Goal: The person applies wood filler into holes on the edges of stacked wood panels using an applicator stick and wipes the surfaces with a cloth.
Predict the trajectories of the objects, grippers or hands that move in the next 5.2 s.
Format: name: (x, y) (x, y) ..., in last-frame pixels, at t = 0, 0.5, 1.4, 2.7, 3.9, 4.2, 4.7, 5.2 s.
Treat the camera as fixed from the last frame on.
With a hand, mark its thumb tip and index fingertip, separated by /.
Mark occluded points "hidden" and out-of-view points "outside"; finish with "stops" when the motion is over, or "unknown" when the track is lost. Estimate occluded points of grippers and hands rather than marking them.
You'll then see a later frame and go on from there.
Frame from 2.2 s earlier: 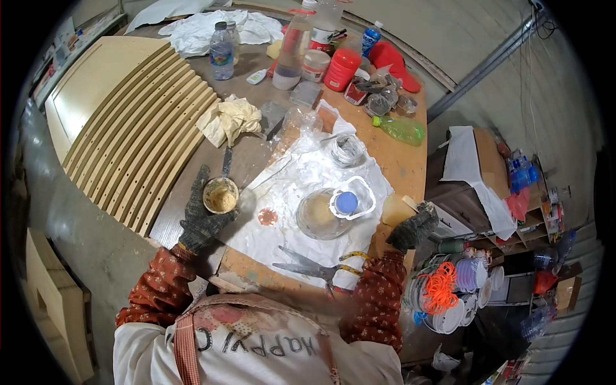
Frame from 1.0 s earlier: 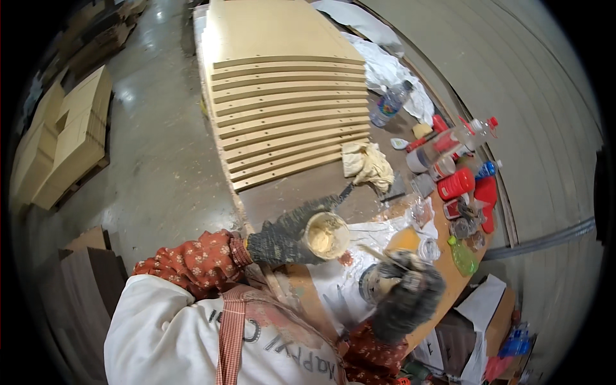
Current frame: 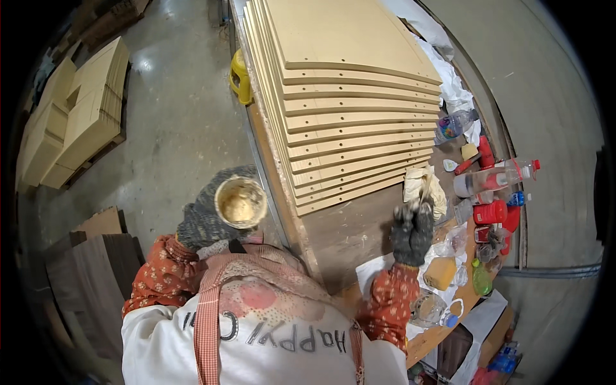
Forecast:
small cup of wood filler: (241, 202) (222, 198) (202, 196) (266, 209) (270, 207) (268, 204) (270, 209) (271, 211)
flat applicator stick: (424, 190) hidden hidden (338, 210) (337, 210) (342, 211) (321, 221) (323, 226)
crumpled cream cloth: (425, 191) (440, 184) (438, 189) stops
left hand: (252, 233)/(248, 177) (239, 220)/(222, 172) (224, 209)/(207, 180) (275, 222)/(268, 191) (280, 225)/(272, 190) stops
right hand: (425, 208)/(421, 198) (449, 193)/(449, 184) (306, 236)/(308, 215) (340, 224)/(342, 212) (338, 225)/(346, 208) (340, 225)/(348, 208) (324, 234)/(328, 215) (326, 237)/(330, 219)

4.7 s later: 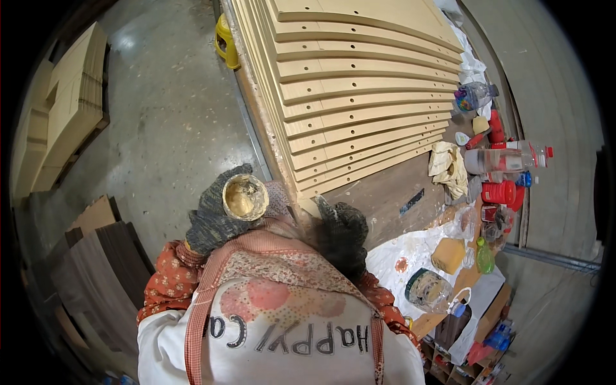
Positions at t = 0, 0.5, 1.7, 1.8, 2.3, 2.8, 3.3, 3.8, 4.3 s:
small cup of wood filler: (245, 197) (246, 200) (264, 206) (263, 207) (261, 205) (260, 206) (257, 204) stops
flat applicator stick: (311, 208) (313, 214) (353, 200) (355, 197) (350, 195) (351, 195) (356, 195) stops
left hand: (260, 213)/(244, 173) (262, 216)/(244, 173) (272, 223)/(264, 179) (271, 223)/(263, 179) (269, 221)/(260, 180) (268, 219)/(261, 179) (268, 218)/(258, 178) stops
right hand: (314, 223)/(318, 200) (317, 227)/(322, 207) (353, 221)/(360, 203) (355, 219)/(361, 202) (349, 225)/(356, 209) (350, 220)/(356, 209) (359, 220)/(364, 208) (365, 215)/(362, 204) (368, 217)/(363, 207)

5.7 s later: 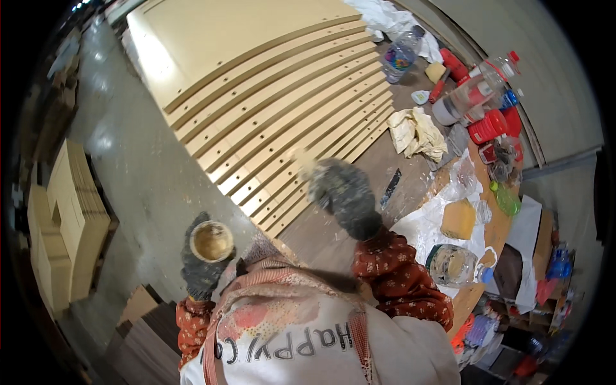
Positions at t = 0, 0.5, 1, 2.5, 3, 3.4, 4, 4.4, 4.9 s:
small cup of wood filler: (212, 242) (101, 155) (167, 35) (177, 38) (170, 43) (169, 42) (165, 44) (168, 43) (173, 35)
flat applicator stick: (306, 162) (388, 117) (401, 112) (409, 124) (391, 119) (386, 113) (388, 115) (391, 122) (391, 123)
crumpled cream cloth: (417, 133) (417, 133) (420, 126) (443, 143) stops
left hand: (232, 250)/(204, 222) (124, 155)/(109, 125) (181, 42)/(178, 25) (188, 52)/(187, 33) (181, 58)/(175, 36) (183, 53)/(180, 32) (175, 64)/(167, 42) (175, 63)/(172, 42) (186, 49)/(185, 33)
right hand: (325, 178)/(322, 168) (382, 139)/(383, 132) (399, 122)/(401, 121) (408, 152)/(408, 139) (386, 139)/(390, 132) (383, 131)/(386, 124) (387, 135)/(391, 123) (388, 141)/(390, 135) (386, 150)/(390, 132)

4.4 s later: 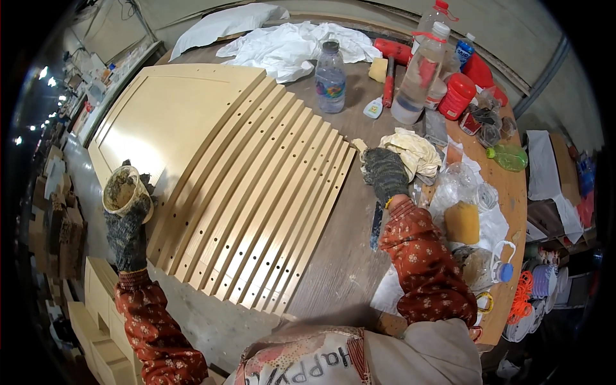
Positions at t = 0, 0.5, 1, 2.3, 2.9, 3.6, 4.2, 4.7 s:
flat applicator stick: (360, 146) (357, 152) (354, 137) (343, 128) (337, 134) (335, 134) (335, 146) (346, 125)
right hand: (365, 167)/(365, 159) (363, 182)/(360, 161) (362, 167)/(359, 150) (354, 156)/(347, 136) (350, 160)/(344, 145) (345, 168)/(338, 145) (350, 164)/(344, 156) (357, 145)/(354, 134)

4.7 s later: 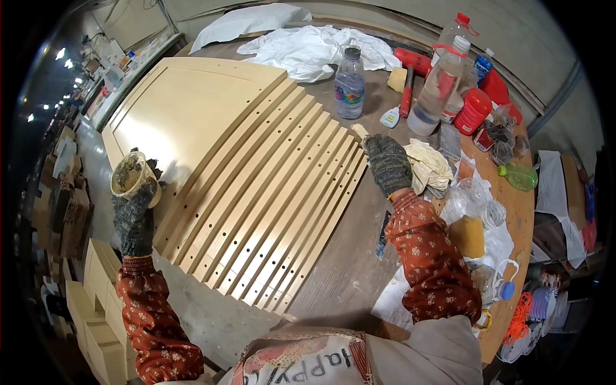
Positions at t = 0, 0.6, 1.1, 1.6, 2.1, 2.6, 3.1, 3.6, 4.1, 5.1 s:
small cup of wood filler: (132, 176) (133, 177) (132, 177) (218, 292) (230, 330) (234, 338) (227, 334) (220, 336) (227, 338) (232, 338)
flat applicator stick: (361, 132) (351, 125) (346, 122) (251, 285) (229, 327) (244, 338) (240, 331) (234, 330) (248, 321) (242, 324)
left hand: (145, 187)/(140, 163) (151, 194)/(140, 173) (154, 193)/(139, 175) (239, 314)/(216, 249) (240, 339)/(219, 309) (245, 353)/(228, 318) (231, 340)/(222, 317) (230, 348)/(212, 319) (229, 346)/(218, 320) (241, 343)/(219, 321)
right hand: (370, 153)/(368, 142) (363, 141)/(363, 134) (357, 142)/(351, 140) (293, 301)/(268, 289) (261, 332)/(246, 327) (273, 335)/(251, 330) (264, 318)/(235, 322) (259, 326)/(227, 324) (252, 321)/(262, 317) (259, 325)/(250, 321)

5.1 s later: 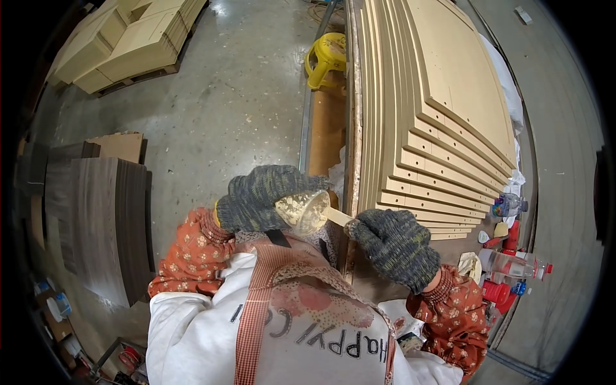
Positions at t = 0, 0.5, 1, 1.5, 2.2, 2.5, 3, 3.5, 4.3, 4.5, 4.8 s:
small cup of wood filler: (304, 211) (303, 208) (303, 214) (303, 218) (299, 217) (299, 216) (292, 214) (289, 211) (285, 206) (300, 211) (315, 220)
flat applicator stick: (338, 217) (324, 209) (320, 215) hidden hidden hidden (299, 213) (295, 205) (285, 203) hidden hidden
left hand: (301, 224)/(321, 187) (305, 219)/(319, 181) (301, 223)/(310, 181) (312, 212)/(318, 193) (315, 225)/(323, 198) (307, 225)/(312, 192) (299, 225)/(306, 187) (286, 206)/(295, 182) (284, 221)/(292, 183) (300, 207)/(293, 193) (317, 227)/(331, 197)
right hand: (360, 240)/(354, 227) (344, 242)/(339, 220) (342, 256)/(340, 229) (319, 250)/(330, 237) (321, 243)/(311, 228) (323, 240)/(319, 230) (327, 239)/(315, 228) (319, 245)/(312, 226) (311, 256)/(312, 227) (316, 242)/(317, 231) (323, 250)/(322, 233)

